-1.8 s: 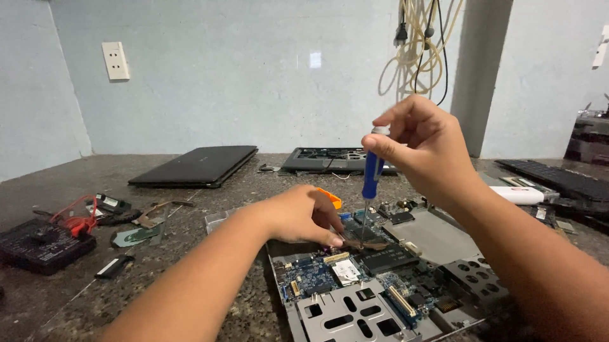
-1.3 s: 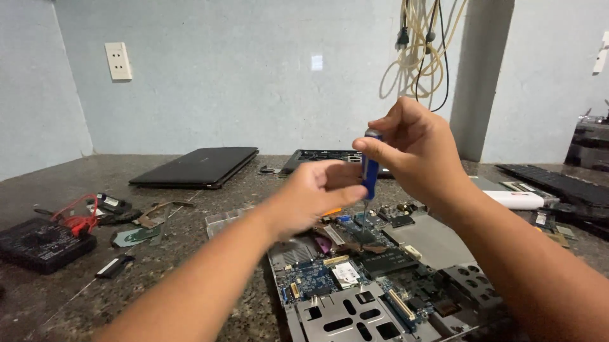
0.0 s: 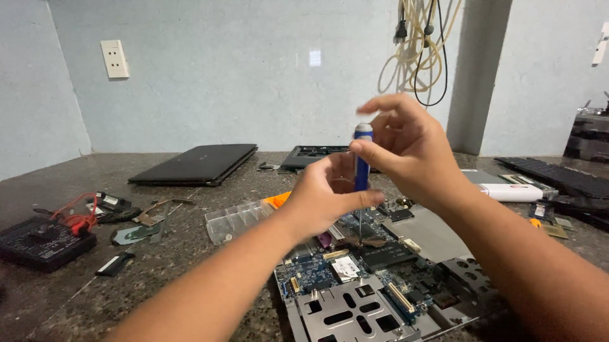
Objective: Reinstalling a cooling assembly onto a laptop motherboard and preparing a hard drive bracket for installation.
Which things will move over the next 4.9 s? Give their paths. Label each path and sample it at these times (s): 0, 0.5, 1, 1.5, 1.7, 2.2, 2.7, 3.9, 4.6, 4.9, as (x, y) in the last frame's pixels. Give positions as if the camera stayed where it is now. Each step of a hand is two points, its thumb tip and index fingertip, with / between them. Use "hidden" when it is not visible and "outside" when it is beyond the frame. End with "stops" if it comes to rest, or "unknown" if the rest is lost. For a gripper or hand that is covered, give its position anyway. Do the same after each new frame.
blue-handled screwdriver: (362, 176) (366, 175) (364, 175) (365, 176) (365, 174) (366, 176) (367, 179) (349, 178) (326, 180) (332, 178)
left hand: (381, 197)/(367, 171) (371, 187)/(354, 184) (364, 188)/(370, 179) (359, 184)/(374, 172) (372, 188)/(364, 177) (368, 189)/(366, 179) (327, 202)/(329, 202) (292, 223)/(288, 212) (314, 199)/(315, 200) (333, 174)/(336, 162)
right hand: (356, 145)/(360, 116) (355, 146)/(366, 127) (373, 137)/(365, 127) (366, 139)/(376, 125) (352, 151)/(361, 127) (354, 151)/(379, 133) (363, 150)/(376, 130) (340, 157)/(361, 128) (317, 143)/(323, 135) (322, 142)/(346, 131)

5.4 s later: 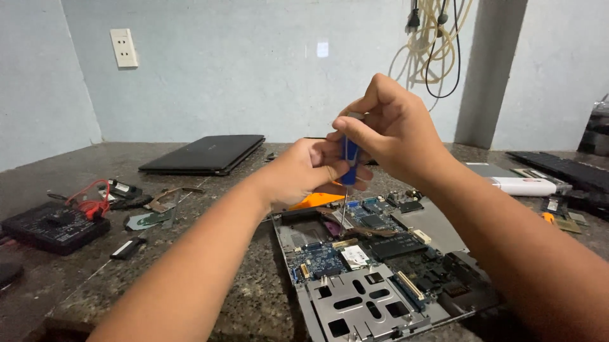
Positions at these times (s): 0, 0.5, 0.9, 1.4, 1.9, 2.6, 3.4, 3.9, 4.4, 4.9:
blue-handled screwdriver: (349, 167) (339, 166) (342, 167) (348, 166) (339, 166) (334, 167) (345, 168) (347, 168) stops
left hand: (350, 164)/(366, 158) (346, 173)/(361, 167) (346, 174)/(349, 172) (348, 177)/(351, 175) (344, 178)/(352, 169) (335, 175)/(347, 169) (350, 184)/(357, 168) (350, 185)/(357, 169) (344, 177)/(362, 177) (347, 183)/(363, 184)
right hand: (338, 125)/(364, 119) (338, 126)/(344, 118) (322, 140)/(348, 119) (336, 131)/(358, 118) (321, 141)/(345, 120) (330, 144)/(331, 123) (328, 150)/(351, 124) (326, 149)/(358, 121) (332, 139)/(364, 120) (335, 148)/(353, 122)

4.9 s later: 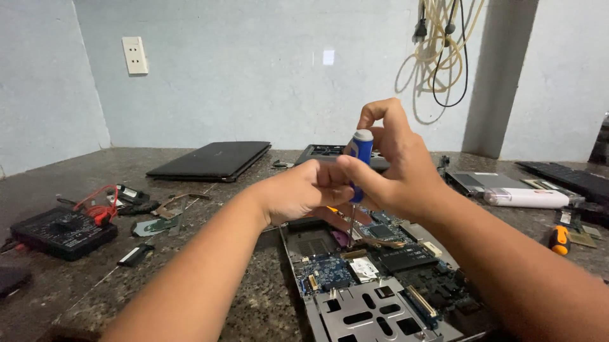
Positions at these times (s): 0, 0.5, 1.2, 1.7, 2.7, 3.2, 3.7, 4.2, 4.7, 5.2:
blue-handled screwdriver: (358, 181) (351, 177) (338, 162) (342, 164) (330, 163) (326, 168) (325, 166) (329, 167) (324, 162) (331, 163)
left hand: (354, 192)/(371, 193) (296, 214)/(301, 212) (299, 225)/(300, 219) (298, 225)/(301, 220) (336, 177)/(333, 149) (335, 166)/(340, 156) (327, 162)/(336, 152) (341, 169)/(335, 162) (333, 168)/(323, 156) (340, 167)/(336, 152)
right hand: (342, 158)/(361, 133) (342, 159)/(339, 143) (331, 140)/(339, 115) (331, 147)/(351, 120) (334, 133)/(322, 117) (334, 132)/(322, 121) (336, 135)/(323, 124) (328, 139)/(339, 127) (304, 129)/(329, 130) (308, 134)/(337, 136)

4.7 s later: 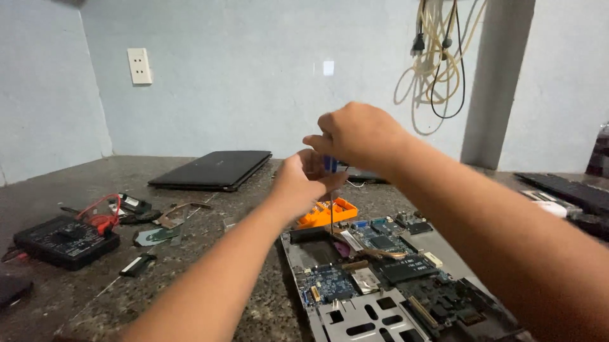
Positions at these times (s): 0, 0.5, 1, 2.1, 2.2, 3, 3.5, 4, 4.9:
blue-handled screwdriver: (330, 173) (337, 174) (336, 176) (338, 175) (331, 173) (337, 174) (338, 173) (334, 174) (359, 173)
left hand: (340, 179)/(330, 167) (347, 178)/(342, 163) (342, 180)/(337, 167) (346, 184)/(348, 170) (337, 182)/(345, 169) (346, 183)/(339, 170) (341, 185)/(348, 180) (341, 178)/(348, 169) (353, 208)/(349, 194)
right hand: (311, 140)/(335, 141) (315, 145)/(344, 147) (314, 144)/(341, 146) (311, 143)/(343, 147) (323, 148)/(325, 139) (323, 141)/(343, 144) (331, 149)/(330, 137) (321, 152)/(343, 147) (361, 165)/(358, 150)

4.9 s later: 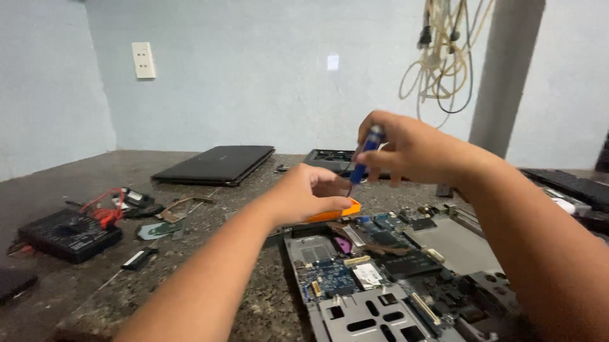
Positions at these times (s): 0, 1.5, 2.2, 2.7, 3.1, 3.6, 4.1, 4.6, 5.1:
blue-handled screwdriver: (360, 169) (367, 171) (365, 171) (362, 172) (361, 173) (366, 171) (375, 172) (373, 173) (367, 174)
left hand: (354, 204)/(349, 190) (377, 181)/(367, 183) (370, 181)/(372, 177) (380, 177)/(376, 175) (374, 182)/(375, 174) (373, 179)/(377, 177) (389, 182)/(376, 180) (388, 180)/(379, 181) (378, 184)/(381, 181)
right hand: (361, 161)/(359, 145) (358, 158)/(362, 134) (369, 141)/(363, 122) (362, 140)/(362, 125) (352, 147)/(362, 126) (365, 131)/(368, 126) (377, 114)/(377, 131) (365, 145)/(380, 131) (370, 148)/(364, 127)

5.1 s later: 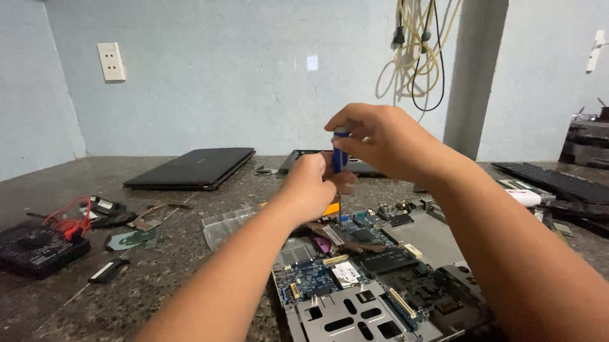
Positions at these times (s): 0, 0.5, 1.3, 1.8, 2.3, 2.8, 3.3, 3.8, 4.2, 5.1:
blue-handled screwdriver: (340, 170) (347, 172) (349, 172) (353, 171) (349, 172) (353, 170) (345, 168) (345, 169) (348, 168) (340, 169)
left hand: (352, 180)/(355, 177) (358, 183)/(353, 179) (360, 179)/(348, 171) (348, 183)/(354, 180) (359, 184)/(354, 186) (360, 182)/(353, 165) (349, 177)/(358, 173) (352, 176)/(356, 168) (359, 179)/(349, 165) (353, 179)/(360, 174)
right hand: (340, 144)/(335, 124) (326, 142)/(341, 138) (334, 137)/(358, 146) (343, 137)/(362, 134) (342, 139)/(334, 114) (345, 132)/(366, 143) (348, 141)/(345, 128) (340, 134)/(341, 138) (333, 143)/(354, 125) (329, 129)/(330, 134)

